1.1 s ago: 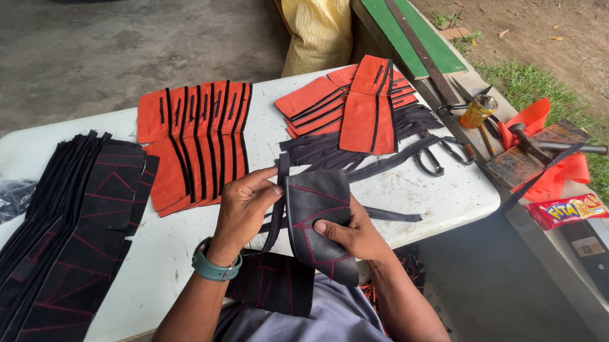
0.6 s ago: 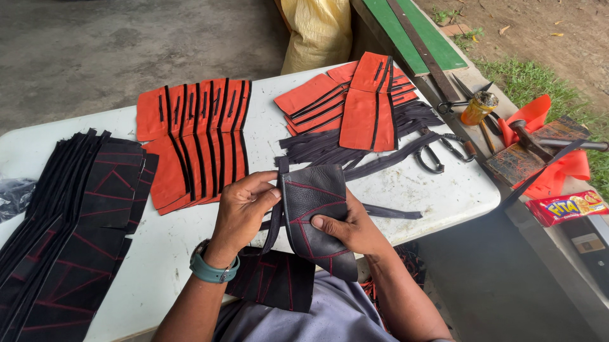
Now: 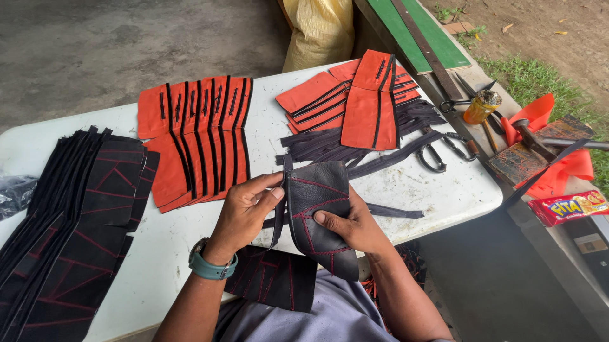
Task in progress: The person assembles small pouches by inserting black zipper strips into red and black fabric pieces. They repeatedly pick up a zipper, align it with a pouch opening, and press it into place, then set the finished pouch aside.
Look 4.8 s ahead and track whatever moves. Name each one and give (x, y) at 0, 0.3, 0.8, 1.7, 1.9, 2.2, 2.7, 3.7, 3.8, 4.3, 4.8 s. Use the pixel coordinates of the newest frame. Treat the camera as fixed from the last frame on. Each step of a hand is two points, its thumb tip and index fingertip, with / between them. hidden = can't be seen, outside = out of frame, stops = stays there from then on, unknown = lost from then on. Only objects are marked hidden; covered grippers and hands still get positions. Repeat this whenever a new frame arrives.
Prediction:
black leather panel with red stitching: (320, 219) (317, 216) (318, 207) (312, 228) (312, 231) (311, 231) (314, 229) (305, 209) (314, 203) (298, 201) (295, 204)
black zipper strip: (279, 215) (281, 218) (295, 177) (305, 194) (299, 198) (298, 198) (302, 198) (283, 175) (288, 171) (275, 158) (270, 152)
left hand: (280, 191)/(287, 176) (292, 174)/(295, 166) (306, 182)/(305, 176) (308, 204)/(306, 194) (307, 205)/(305, 196) (306, 206)/(303, 196) (303, 205)/(301, 195) (292, 183)/(289, 175) (296, 179)/(293, 170) (280, 166)/(275, 163) (274, 164)/(264, 173)
right hand: (317, 215)/(318, 180) (314, 213)/(318, 180) (332, 201)/(359, 151) (327, 172)/(341, 136) (317, 186)/(341, 144) (316, 189)/(342, 145) (337, 171)/(347, 141) (367, 191)/(356, 182) (326, 211)/(322, 189) (361, 187)/(356, 193) (323, 235)/(321, 180)

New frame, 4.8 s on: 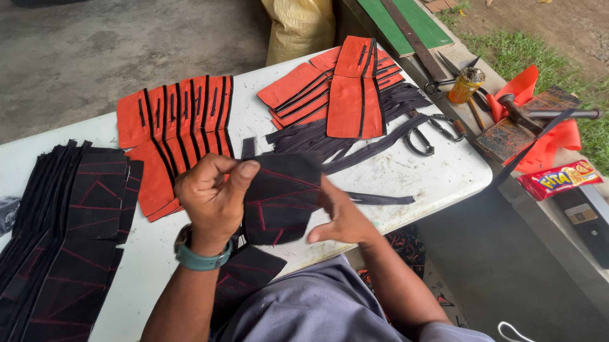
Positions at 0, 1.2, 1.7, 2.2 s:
black leather panel with red stitching: (281, 201) (305, 206) (314, 194) (312, 196)
black zipper strip: (248, 152) (266, 196) (277, 182) (276, 183)
left hand: (253, 164)/(245, 173) (264, 174)/(267, 164) (274, 170)/(280, 148) (271, 190)/(277, 161)
right hand: (312, 231)/(306, 175) (304, 208)/(295, 180) (310, 210)/(302, 175) (312, 208)/(304, 175)

